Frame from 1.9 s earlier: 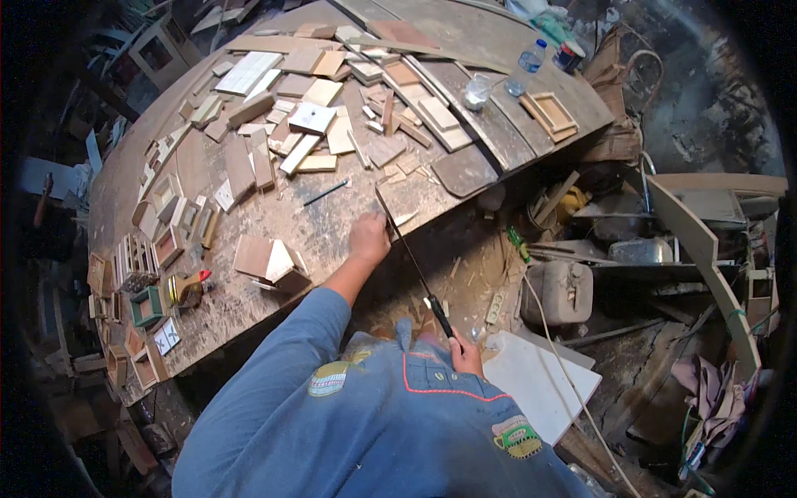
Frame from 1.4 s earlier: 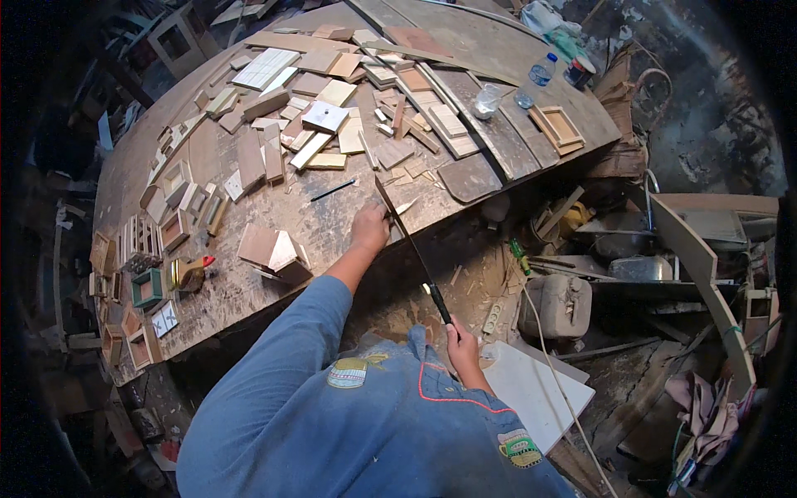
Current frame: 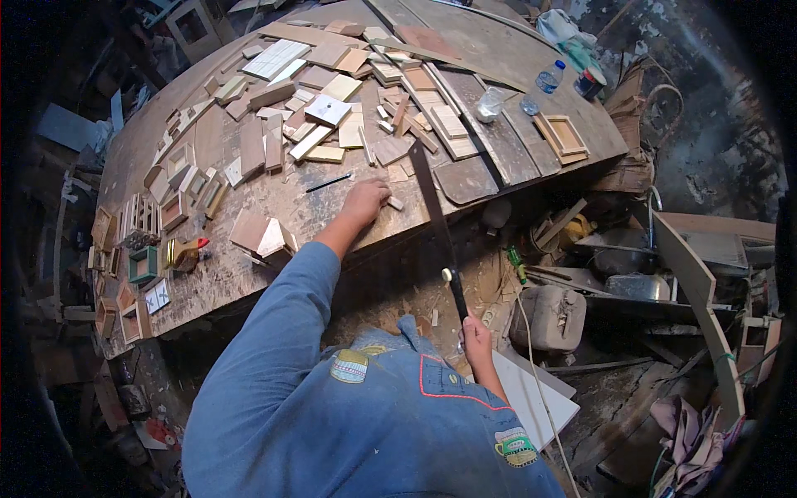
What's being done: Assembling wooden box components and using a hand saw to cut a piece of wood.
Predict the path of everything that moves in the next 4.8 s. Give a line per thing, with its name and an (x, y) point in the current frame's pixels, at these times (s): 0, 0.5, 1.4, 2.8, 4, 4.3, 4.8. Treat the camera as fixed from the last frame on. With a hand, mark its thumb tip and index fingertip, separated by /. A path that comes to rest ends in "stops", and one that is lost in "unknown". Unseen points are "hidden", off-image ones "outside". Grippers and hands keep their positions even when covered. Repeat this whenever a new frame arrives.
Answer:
hand saw with black handle: (443, 237) (423, 252) (412, 243) (414, 251) (405, 232) (422, 247) (411, 246)
left hand: (386, 200)/(395, 192) (390, 207)/(388, 202) (385, 211)/(386, 207) (386, 207)/(387, 203) (386, 207)/(387, 204) (388, 204)/(389, 200) (387, 215)/(387, 212)
right hand: (465, 318)/(464, 305) (452, 325)/(451, 314) (444, 322)/(445, 310) (436, 321)/(439, 309) (434, 305)/(436, 294) (441, 322)/(443, 312) (433, 326)/(434, 315)

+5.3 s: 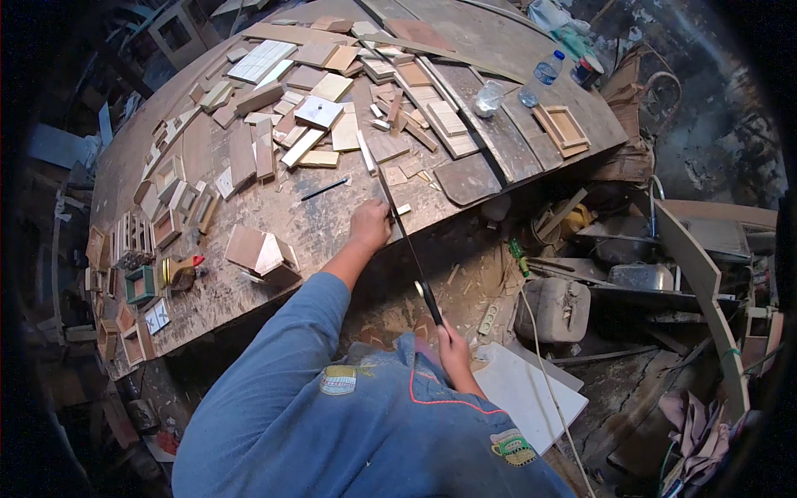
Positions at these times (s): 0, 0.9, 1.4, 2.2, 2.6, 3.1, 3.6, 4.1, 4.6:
hand saw with black handle: (410, 247) (413, 260) (415, 264) (406, 225) (413, 256) (415, 262) (418, 261) (409, 267) (409, 254)
right hand: (438, 327)/(439, 314) (440, 325)/(441, 314) (442, 328)/(443, 315) (429, 286)/(424, 276) (443, 329)/(444, 316) (445, 334)/(446, 321) (447, 336)/(448, 323) (436, 333)/(437, 321) (434, 327)/(437, 314)

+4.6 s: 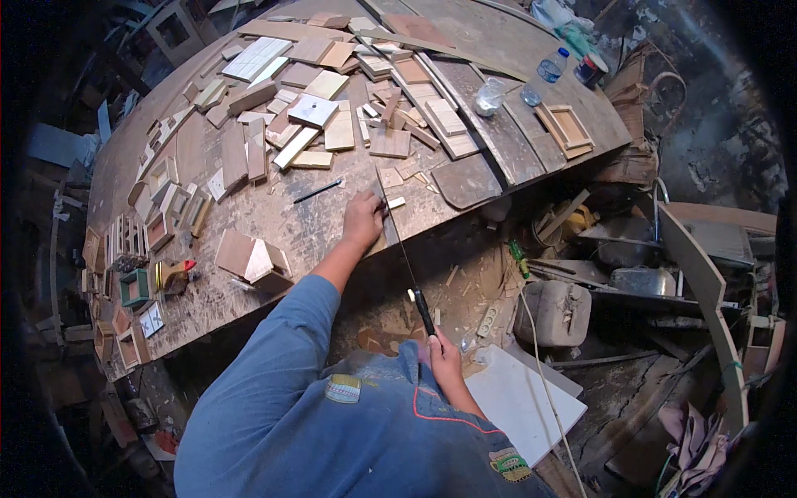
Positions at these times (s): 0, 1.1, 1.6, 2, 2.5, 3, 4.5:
hand saw with black handle: (406, 259) (402, 242) (402, 244) (407, 253) (399, 242) (388, 209) (413, 226)
left hand: (381, 211)/(379, 207) (378, 208)/(377, 204) (378, 208)/(378, 204) (376, 205)/(377, 200) (377, 208)/(377, 204) (381, 210)/(381, 207) (387, 195)/(385, 192)
right hand: (431, 334)/(434, 320) (429, 322)/(432, 310) (428, 319)/(431, 307) (433, 334)/(434, 322) (424, 317)/(427, 305) (411, 281)/(415, 272) (437, 283)/(441, 272)

